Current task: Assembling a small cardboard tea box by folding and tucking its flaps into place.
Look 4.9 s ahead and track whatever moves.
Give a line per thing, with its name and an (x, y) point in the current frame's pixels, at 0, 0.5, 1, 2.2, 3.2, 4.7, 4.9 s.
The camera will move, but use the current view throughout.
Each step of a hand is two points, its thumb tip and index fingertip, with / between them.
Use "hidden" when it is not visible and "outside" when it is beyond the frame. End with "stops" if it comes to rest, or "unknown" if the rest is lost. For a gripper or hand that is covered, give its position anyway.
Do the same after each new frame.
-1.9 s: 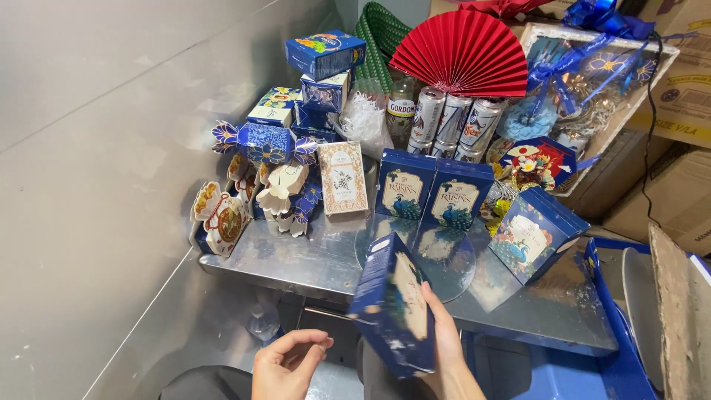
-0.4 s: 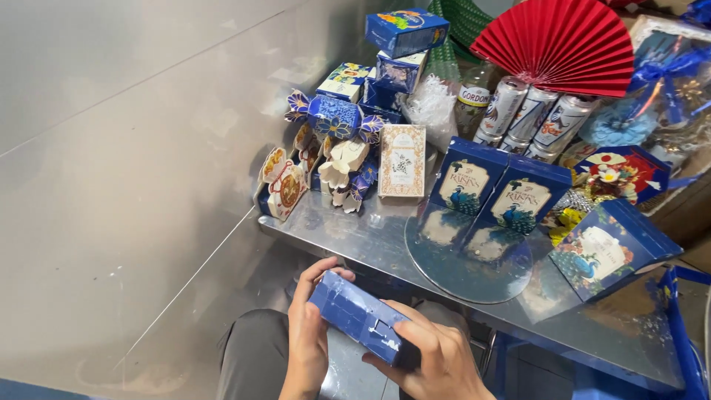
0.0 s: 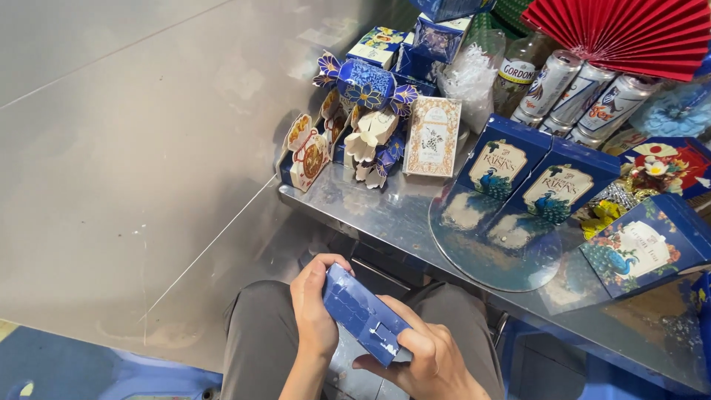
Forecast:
dark blue cardboard box with peacock label: (363, 316) (369, 321) (347, 313) (343, 295) (345, 294) (341, 290) (337, 290)
left hand: (319, 263)/(351, 275) (322, 268)/(352, 277) (303, 266)/(330, 280) (297, 273)/(313, 271) (307, 290)/(312, 279) (309, 291)/(310, 285) (294, 286)/(302, 281)
right hand: (354, 364)/(401, 333) (360, 382)/(420, 359) (397, 335)/(416, 335) (379, 329)/(380, 315) (385, 310)/(385, 303) (388, 323)/(385, 327) (415, 306)/(410, 306)

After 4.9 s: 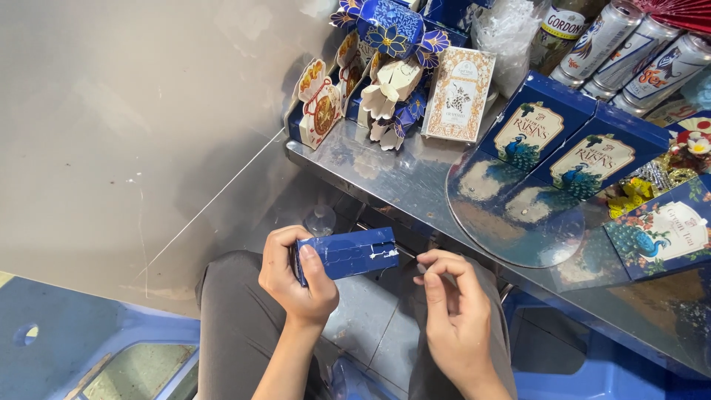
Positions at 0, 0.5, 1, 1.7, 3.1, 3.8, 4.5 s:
right hand: (431, 276)/(426, 275) (389, 272)/(387, 268) (405, 273)/(408, 261) (395, 272)/(399, 264) (399, 277)/(407, 265) (406, 273)/(406, 275) (408, 269)/(406, 264)

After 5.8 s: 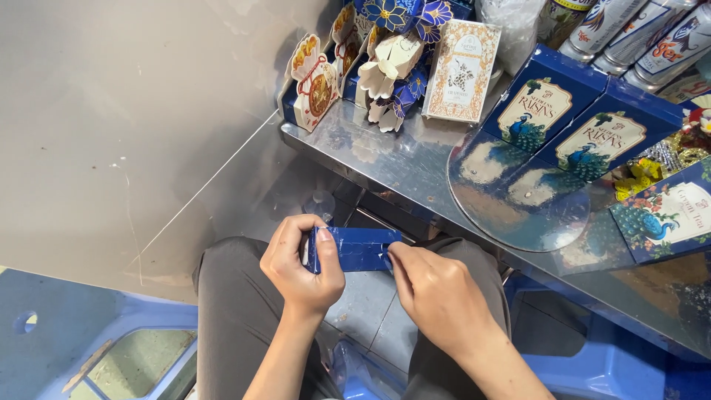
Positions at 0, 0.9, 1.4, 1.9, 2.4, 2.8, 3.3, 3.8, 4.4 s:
left hand: (319, 232)/(327, 232) (307, 231)/(318, 226) (306, 234)/(317, 229) (300, 230)/(313, 225) (307, 230)/(316, 226) (312, 231)/(321, 228) (306, 235)/(320, 231) (293, 250)/(316, 229) (301, 260)/(327, 235)
right hand: (391, 266)/(390, 246) (397, 260)/(401, 246) (418, 247)/(417, 245) (400, 254)/(398, 245) (396, 252)/(391, 242) (397, 254)/(396, 246) (400, 253)/(395, 249) (415, 238)/(402, 239) (407, 256)/(402, 259)

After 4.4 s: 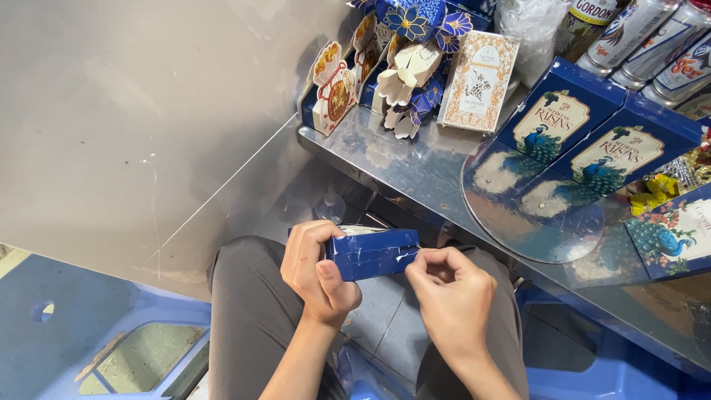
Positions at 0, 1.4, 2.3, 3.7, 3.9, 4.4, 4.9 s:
dark blue cardboard box with peacock label: (373, 252) (380, 276) (388, 288) (399, 294) (397, 289) (392, 294) (387, 311)
left hand: (319, 262)/(343, 239) (341, 246)/(374, 250) (363, 259)/(384, 259) (367, 260)/(392, 262) (355, 258)/(387, 259) (348, 252)/(379, 259) (355, 267)/(380, 268)
right hand: (420, 263)/(414, 266) (382, 265)/(379, 270) (395, 281)/(388, 277) (417, 278)/(437, 287) (397, 297)/(406, 283) (420, 252)/(418, 254) (391, 280)/(379, 281)

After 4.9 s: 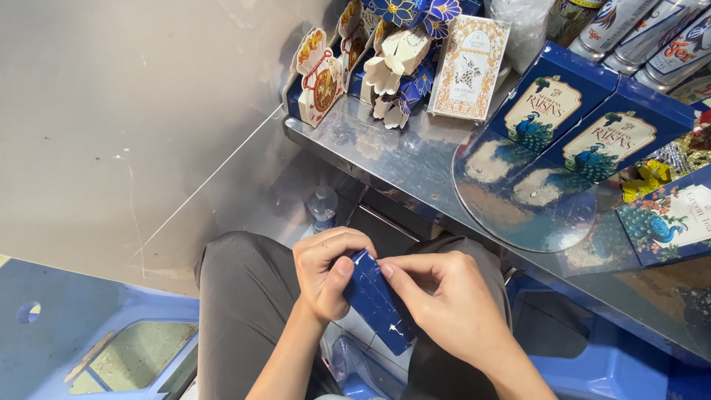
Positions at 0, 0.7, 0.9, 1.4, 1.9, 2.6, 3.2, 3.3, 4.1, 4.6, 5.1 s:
dark blue cardboard box with peacock label: (380, 302) (378, 289) (376, 291) (373, 306) (369, 307) (375, 312) (376, 308) (373, 303) (355, 285) (356, 278) (350, 270)
left hand: (346, 258)/(373, 259) (344, 253)/(370, 246) (344, 255)/(371, 248) (314, 249)/(370, 253) (342, 254)/(376, 253) (325, 239)/(377, 254) (332, 240)/(379, 254) (320, 235)/(369, 250) (281, 217)/(330, 237) (295, 214)/(346, 234) (304, 214)/(342, 230)
right hand: (384, 270)/(372, 272) (382, 262)/(370, 256) (381, 260)/(374, 263) (398, 239)/(384, 256) (378, 263)/(380, 269) (365, 257)/(376, 284) (384, 256)/(392, 279) (398, 249)/(399, 278) (383, 319)/(375, 281) (356, 342)/(359, 243) (376, 312)/(375, 306)

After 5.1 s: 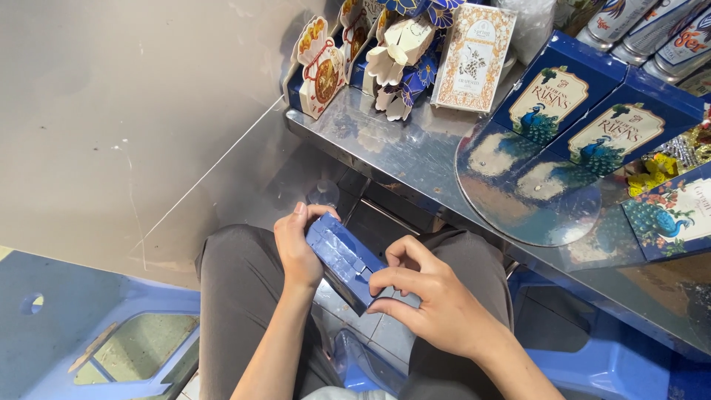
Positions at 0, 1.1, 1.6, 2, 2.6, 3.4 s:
dark blue cardboard box with peacock label: (347, 263) (342, 266) (347, 260) (350, 253) (362, 257) (350, 276)
left hand: (301, 207)/(340, 223) (298, 208)/(336, 224) (299, 211)/(330, 223) (301, 212)/(325, 228) (315, 219)/(340, 227) (292, 211)/(333, 227)
right hand: (372, 305)/(372, 299) (368, 303)/(374, 301) (388, 294)/(377, 284) (384, 294)/(384, 277) (404, 271)/(399, 270) (436, 275)/(418, 286)

